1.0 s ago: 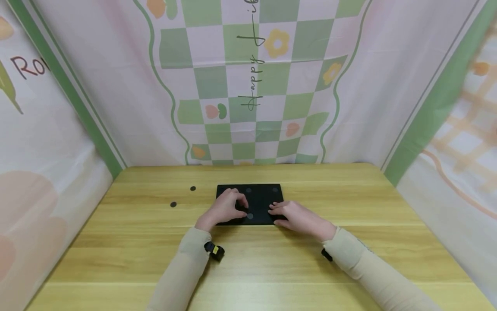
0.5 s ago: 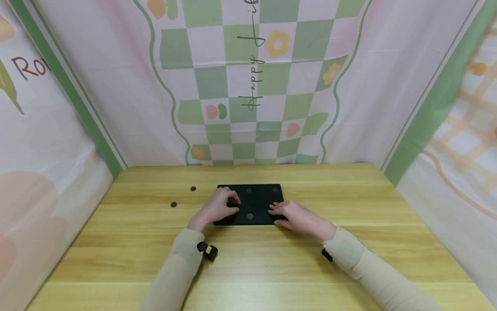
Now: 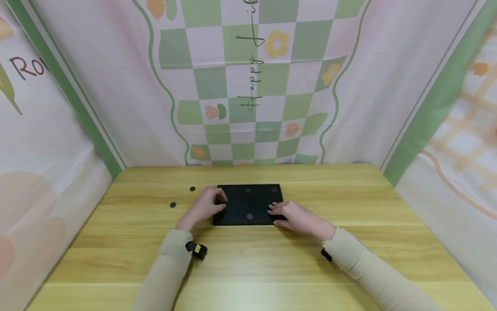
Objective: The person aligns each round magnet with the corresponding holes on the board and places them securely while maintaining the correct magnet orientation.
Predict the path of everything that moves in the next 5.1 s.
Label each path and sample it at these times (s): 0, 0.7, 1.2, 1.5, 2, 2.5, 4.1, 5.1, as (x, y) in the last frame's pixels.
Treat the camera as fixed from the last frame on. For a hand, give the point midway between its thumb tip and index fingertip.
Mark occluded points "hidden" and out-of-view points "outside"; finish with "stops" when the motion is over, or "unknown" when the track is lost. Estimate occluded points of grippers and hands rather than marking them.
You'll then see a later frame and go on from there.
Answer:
left hand: (237, 204) (216, 201) (204, 200) (198, 200) (191, 200) (185, 202) stops

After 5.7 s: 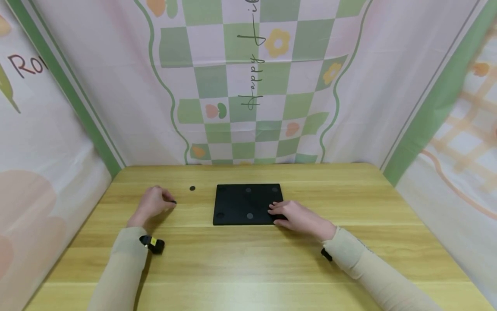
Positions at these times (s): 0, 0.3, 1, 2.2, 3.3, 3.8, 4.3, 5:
small round black magnet: (173, 202) (174, 202) (177, 199) (190, 201) (200, 203) (204, 205) (208, 207) (212, 209)
left hand: (184, 203) (184, 203) (188, 201) (200, 202) (211, 204) (215, 206) (220, 208) (224, 210)

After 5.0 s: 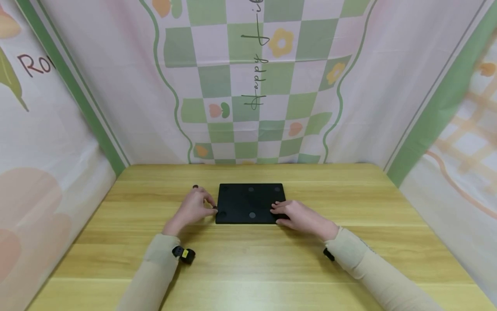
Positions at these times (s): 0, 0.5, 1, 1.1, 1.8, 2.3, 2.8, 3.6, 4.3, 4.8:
small round black magnet: (215, 208) (218, 210) (219, 211) (220, 212) (222, 212) stops

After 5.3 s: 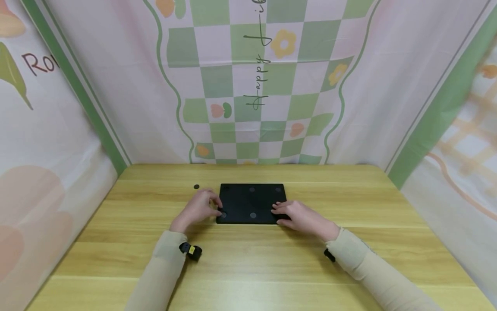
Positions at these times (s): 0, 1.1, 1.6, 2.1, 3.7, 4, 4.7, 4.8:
left hand: (232, 212) (219, 195) (214, 191) (210, 188) stops

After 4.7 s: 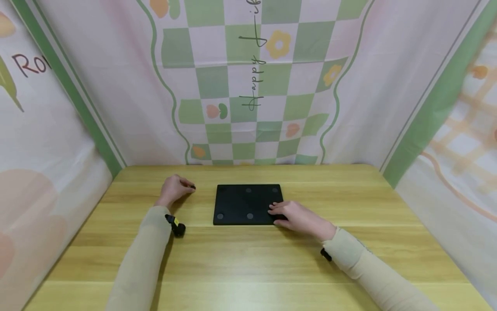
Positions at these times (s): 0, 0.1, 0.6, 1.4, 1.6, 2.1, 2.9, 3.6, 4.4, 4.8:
small round black magnet: (193, 187) (193, 188) (193, 187) (193, 187) (193, 187) (195, 185) (201, 184) (207, 184) (213, 184) (218, 185)
left hand: (205, 188) (205, 188) (205, 188) (205, 188) (205, 188) (207, 187) (213, 186) (220, 186) (226, 186) (228, 186)

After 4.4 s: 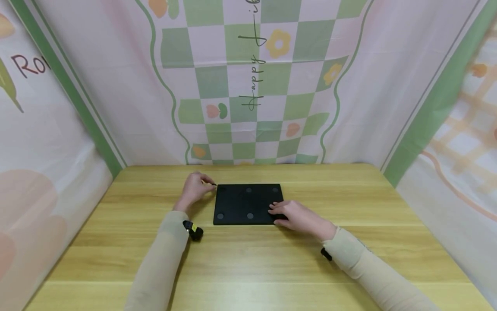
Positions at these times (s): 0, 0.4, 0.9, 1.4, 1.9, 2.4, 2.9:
small round black magnet: (214, 184) (218, 185) (219, 186) (221, 187) stops

